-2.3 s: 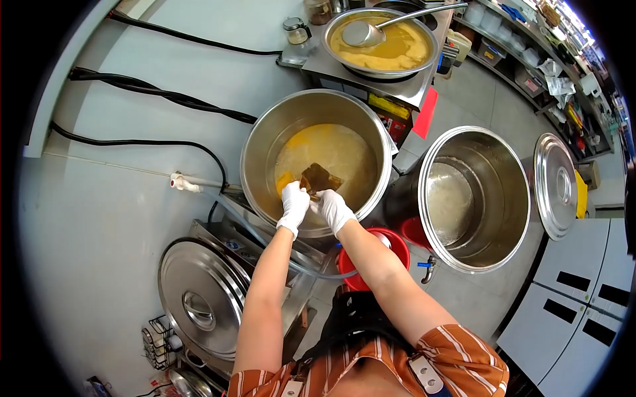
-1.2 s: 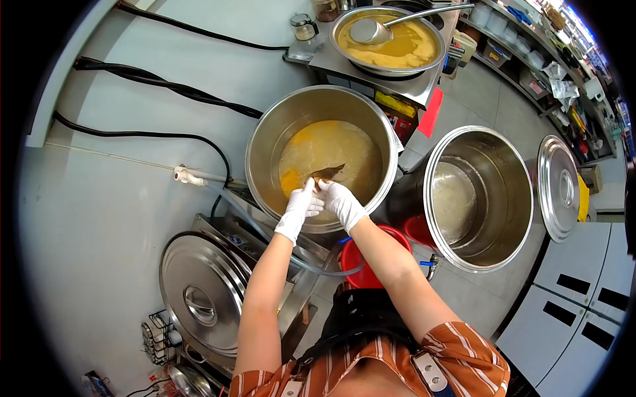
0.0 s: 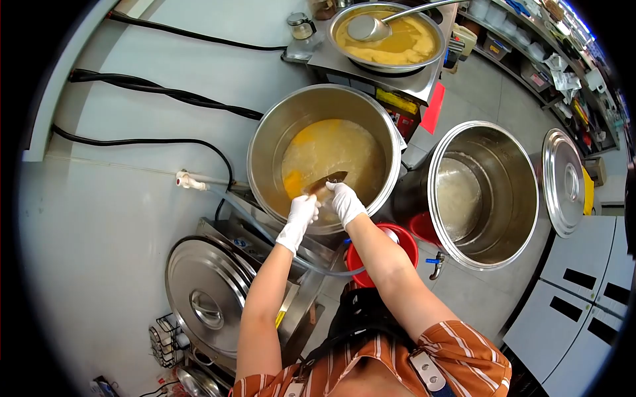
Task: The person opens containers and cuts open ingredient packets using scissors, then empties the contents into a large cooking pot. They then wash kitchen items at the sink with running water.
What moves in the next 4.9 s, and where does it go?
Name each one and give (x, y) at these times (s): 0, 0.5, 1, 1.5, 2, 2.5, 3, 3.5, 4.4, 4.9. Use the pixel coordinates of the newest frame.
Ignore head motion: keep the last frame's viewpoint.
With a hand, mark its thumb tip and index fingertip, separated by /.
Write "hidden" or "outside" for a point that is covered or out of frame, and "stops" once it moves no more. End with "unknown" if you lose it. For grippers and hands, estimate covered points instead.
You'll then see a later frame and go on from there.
right hand: (328, 181)/(323, 183) (309, 186)/(306, 187) (322, 179)/(317, 182) (312, 182)/(306, 186) (321, 180)/(316, 182) (330, 177)/(324, 179) (311, 193)/(307, 194) (317, 190)/(312, 193) (326, 180)/(318, 183) (319, 190)/(316, 190)

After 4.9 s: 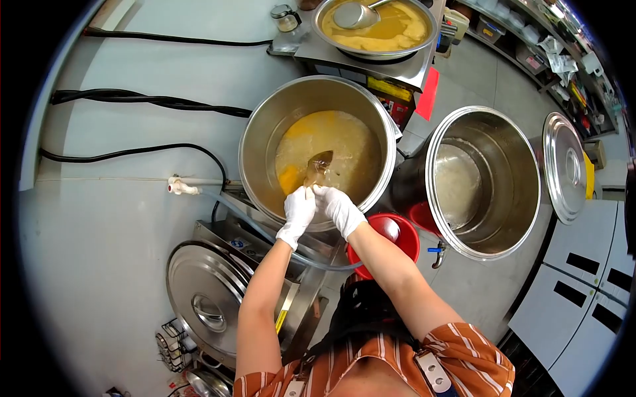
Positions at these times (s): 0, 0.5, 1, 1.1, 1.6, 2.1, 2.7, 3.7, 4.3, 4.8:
clear plastic sauce packet: (317, 172) (314, 176) (317, 184) (318, 184) (321, 179) (323, 183) (329, 179) (328, 175) (326, 181) (324, 186)
right hand: (313, 185)/(310, 185) (315, 181)/(310, 182) (326, 178)/(319, 179) (327, 177)/(322, 179) (311, 180)/(307, 183) (321, 175)/(315, 178) (313, 180)/(308, 181) (311, 179)/(306, 181) (315, 178)/(310, 179) (322, 176)/(318, 174)

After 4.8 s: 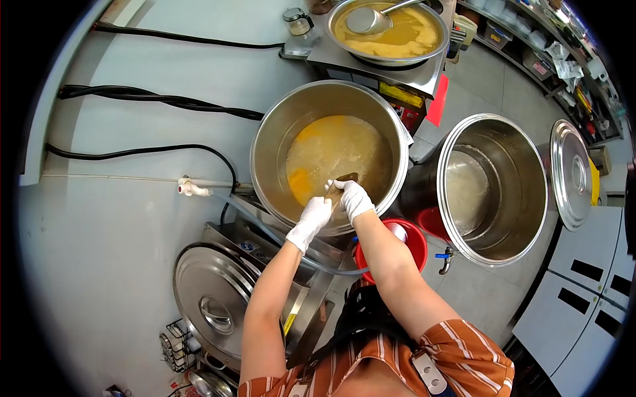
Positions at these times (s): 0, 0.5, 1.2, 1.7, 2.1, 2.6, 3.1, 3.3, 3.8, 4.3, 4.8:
left hand: (328, 199)/(328, 209) (322, 194)/(321, 204) (320, 201)/(320, 210) (317, 193)/(322, 201) (323, 193)/(320, 198) (315, 195)/(314, 201) (314, 195)/(315, 200) (318, 191)/(320, 194) (323, 191)/(326, 191) (323, 198)/(326, 208) (326, 202)/(325, 211)
right hand: (335, 180)/(330, 179) (325, 183)/(319, 188) (333, 182)/(331, 184) (325, 188)/(319, 191) (332, 185)/(328, 186) (336, 178)/(336, 180) (340, 176)/(335, 178) (324, 177)/(317, 183) (319, 184)/(316, 184) (333, 178)/(330, 176) (342, 172)/(335, 173)

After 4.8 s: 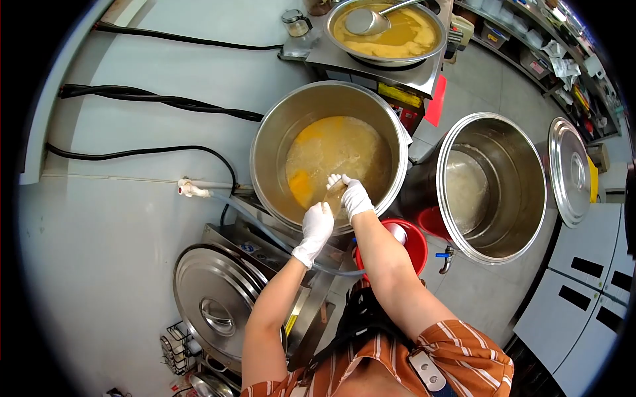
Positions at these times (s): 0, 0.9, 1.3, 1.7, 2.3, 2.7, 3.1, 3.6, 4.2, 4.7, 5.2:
clear plastic sauce packet: (334, 196) (335, 190) (331, 195) (328, 185) (328, 194) (326, 191) (325, 191) (323, 191) (325, 193) (333, 181) (340, 183)
left hand: (326, 202)/(326, 211) (326, 199)/(326, 207) (324, 202)/(325, 212) (319, 194)/(317, 204) (319, 201)/(318, 212) (316, 199)/(315, 208) (315, 200)/(314, 210) (312, 199)/(311, 208) (314, 204)/(314, 213) (316, 194)/(320, 199) (314, 195)/(317, 195)
right hand: (342, 172)/(335, 173) (333, 180)/(327, 180) (335, 176)/(329, 177) (325, 182)/(318, 184) (335, 178)/(329, 181) (335, 178)/(328, 180) (335, 185)/(330, 185) (337, 181)/(331, 181) (340, 179)/(334, 180) (322, 182)/(311, 184) (308, 191)/(303, 190)

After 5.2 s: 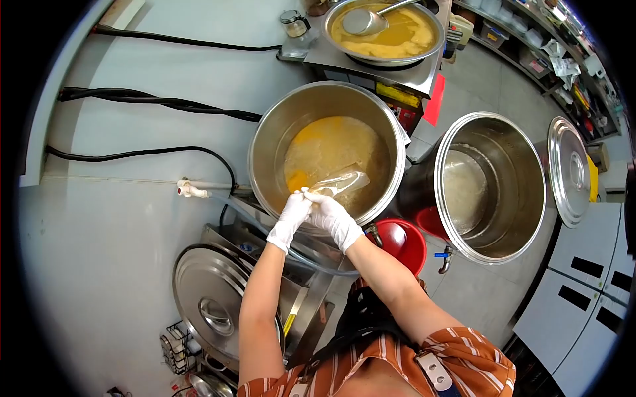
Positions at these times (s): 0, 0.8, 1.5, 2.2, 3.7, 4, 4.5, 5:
clear plastic sauce packet: (338, 184) (333, 181) (336, 182) (329, 194) (332, 195) (336, 187) (332, 193) (338, 181)
left hand: (312, 196)/(314, 195) (309, 194)/(314, 198) (313, 198)/(318, 204) (313, 207)/(316, 216) (320, 204)/(322, 211) (330, 202)/(332, 207) (323, 209)/(323, 215) (326, 196)/(330, 197)
right hand: (306, 191)/(300, 190) (308, 190)/(301, 191) (307, 192)/(302, 193) (329, 179)/(323, 181) (329, 179)/(327, 182) (326, 183)/(325, 183) (333, 177)/(328, 178) (322, 189)/(318, 191)

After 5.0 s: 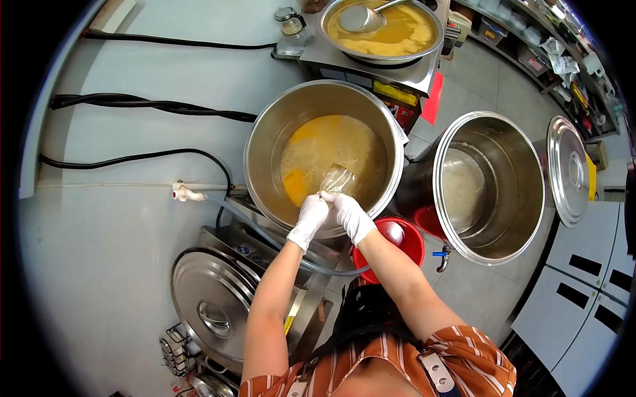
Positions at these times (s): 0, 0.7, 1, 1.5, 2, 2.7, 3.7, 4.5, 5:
clear plastic sauce packet: (335, 182) (333, 187) (329, 193) (326, 198) (324, 198) (317, 198) (293, 175) (276, 143) (380, 223)
left hand: (323, 198)/(327, 198) (319, 201)/(323, 205) (321, 205)/(322, 209) (321, 210)/(321, 217) (317, 210)/(318, 216) (307, 207)/(306, 214) (286, 190)/(287, 198) (266, 160)/(273, 172) (344, 243)/(367, 251)
right hand: (319, 190)/(315, 192) (321, 184)/(318, 184) (324, 183)/(321, 182) (328, 180)/(324, 180) (323, 184)/(319, 185) (319, 183)/(316, 184) (309, 157)/(307, 167) (322, 173)/(330, 163) (444, 307)/(441, 291)

